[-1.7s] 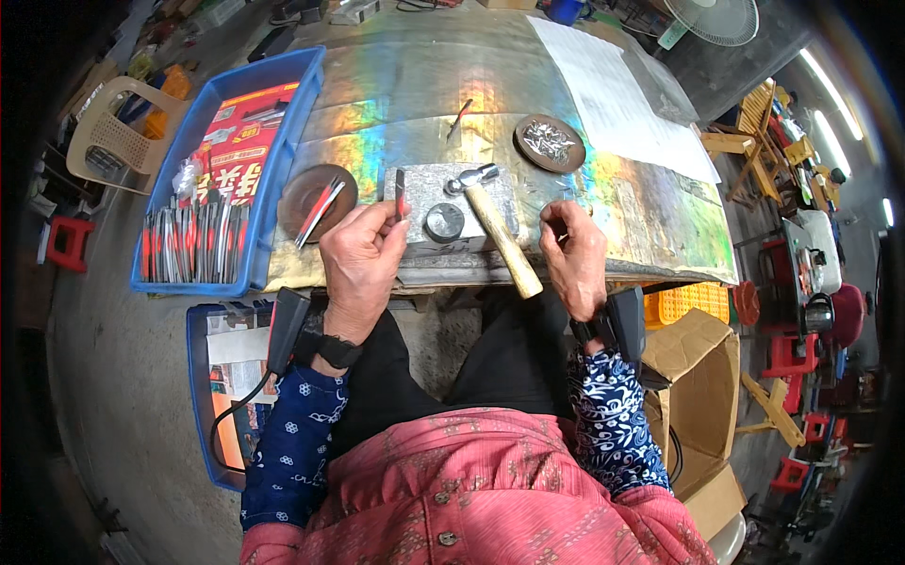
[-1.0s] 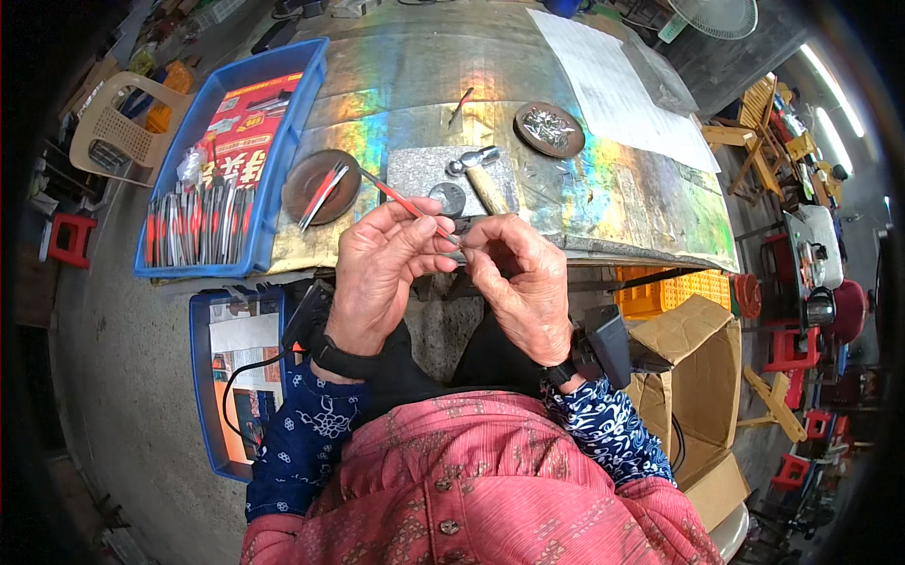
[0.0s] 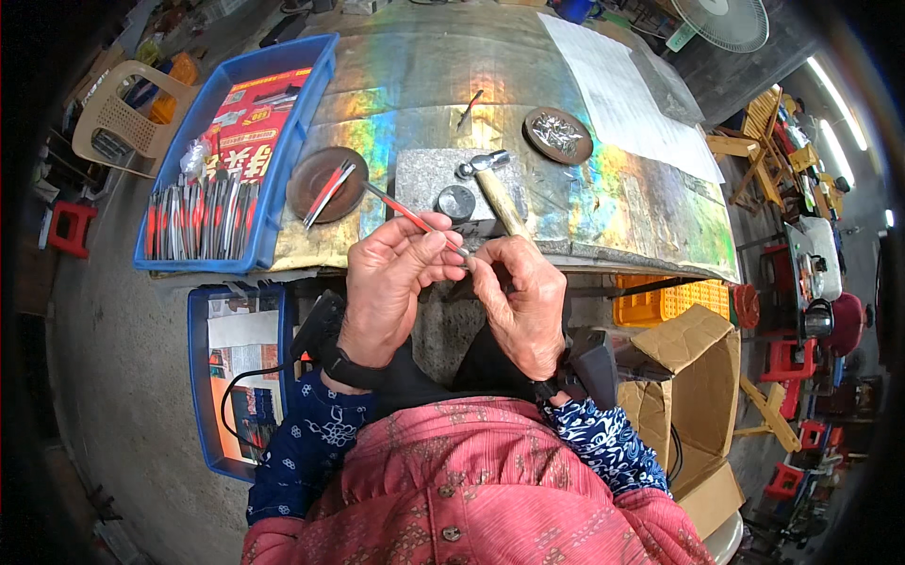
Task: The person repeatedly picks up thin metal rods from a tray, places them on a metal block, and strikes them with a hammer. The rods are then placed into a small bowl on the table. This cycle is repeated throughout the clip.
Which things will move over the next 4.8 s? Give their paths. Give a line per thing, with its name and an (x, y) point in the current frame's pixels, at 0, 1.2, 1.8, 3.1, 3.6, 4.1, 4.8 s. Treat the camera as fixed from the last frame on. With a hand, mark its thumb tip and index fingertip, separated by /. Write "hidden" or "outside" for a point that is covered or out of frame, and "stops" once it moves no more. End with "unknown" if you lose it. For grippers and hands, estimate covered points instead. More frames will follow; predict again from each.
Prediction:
wooden-handled ball-peen hammer: (499, 199) (498, 197) (550, 170) (504, 152) (550, 180) (512, 200) (490, 199)
thin metal rod with red grip: (410, 216) (420, 160) (460, 175) (463, 175) (445, 158) (306, 164) (332, 182)
left hand: (430, 234)/(442, 219) (436, 181)/(443, 173) (454, 191)/(453, 177) (455, 194)/(455, 178) (450, 182)/(448, 172) (326, 192)/(323, 171) (328, 209)/(328, 207)
right hand: (474, 265)/(483, 259) (514, 259)/(525, 217) (572, 233)/(585, 207) (579, 233)/(572, 199) (585, 236)/(591, 216) (549, 240)/(555, 208) (520, 251)/(534, 213)

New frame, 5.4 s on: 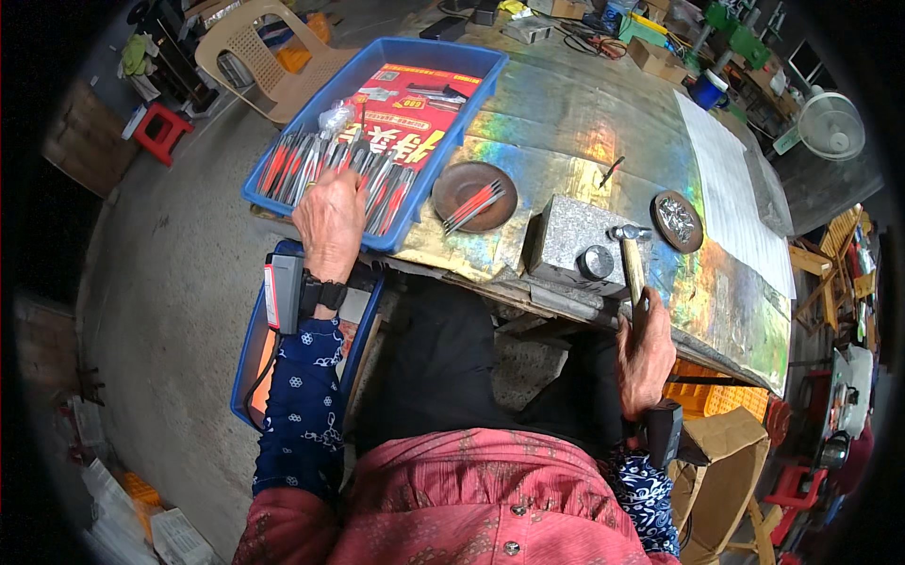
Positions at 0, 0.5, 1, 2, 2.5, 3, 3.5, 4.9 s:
wooden-handled ball-peen hammer: (633, 267) (654, 277) (654, 277) (654, 277) (654, 277) (654, 277) (654, 277) (638, 272)
thin metal rod with red grip: hidden hidden hidden (554, 211) (556, 217) (567, 241) (570, 248) (573, 210)
left hand: (361, 190)/(353, 181) (349, 187)/(344, 180) (346, 177)/(340, 165) (564, 223)/(566, 213) (565, 239)/(566, 225) (580, 261)/(587, 252) (583, 269)/(590, 259) (587, 233)/(590, 224)
right hand: (627, 320)/(652, 287) (625, 315)/(645, 294) (661, 299)/(669, 287) (651, 283)/(664, 277) (664, 295)/(668, 286) (614, 319)/(613, 308) (610, 321)/(618, 309) (631, 322)/(647, 299)

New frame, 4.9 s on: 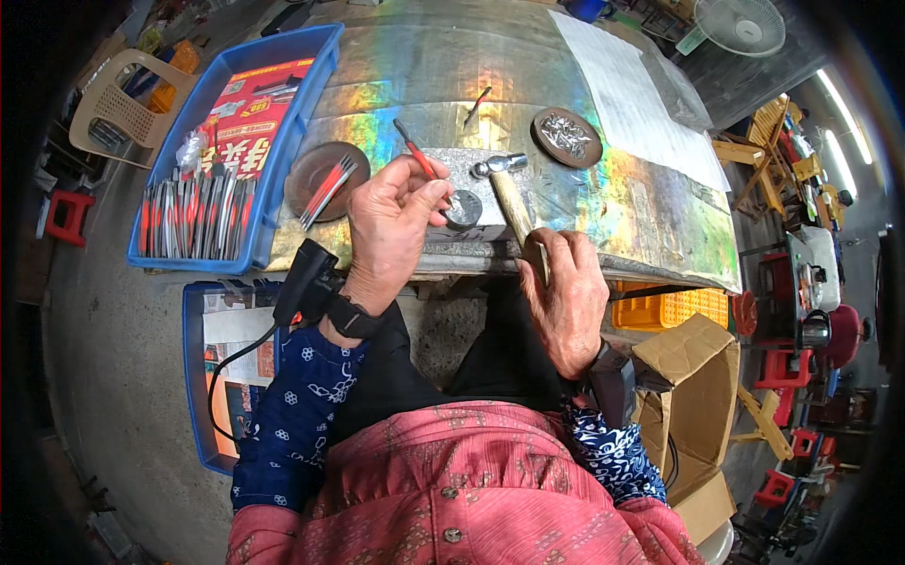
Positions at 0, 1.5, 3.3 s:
wooden-handled ball-peen hammer: (513, 208) (577, 176) (524, 204)
thin metal rod with red grip: (421, 161) (476, 178) (330, 166)
left hand: (443, 181)/(446, 170) (465, 197)/(463, 181) (344, 196)/(337, 174)
right hand: (530, 262)/(541, 233) (630, 270)/(631, 233) (552, 243)/(561, 215)

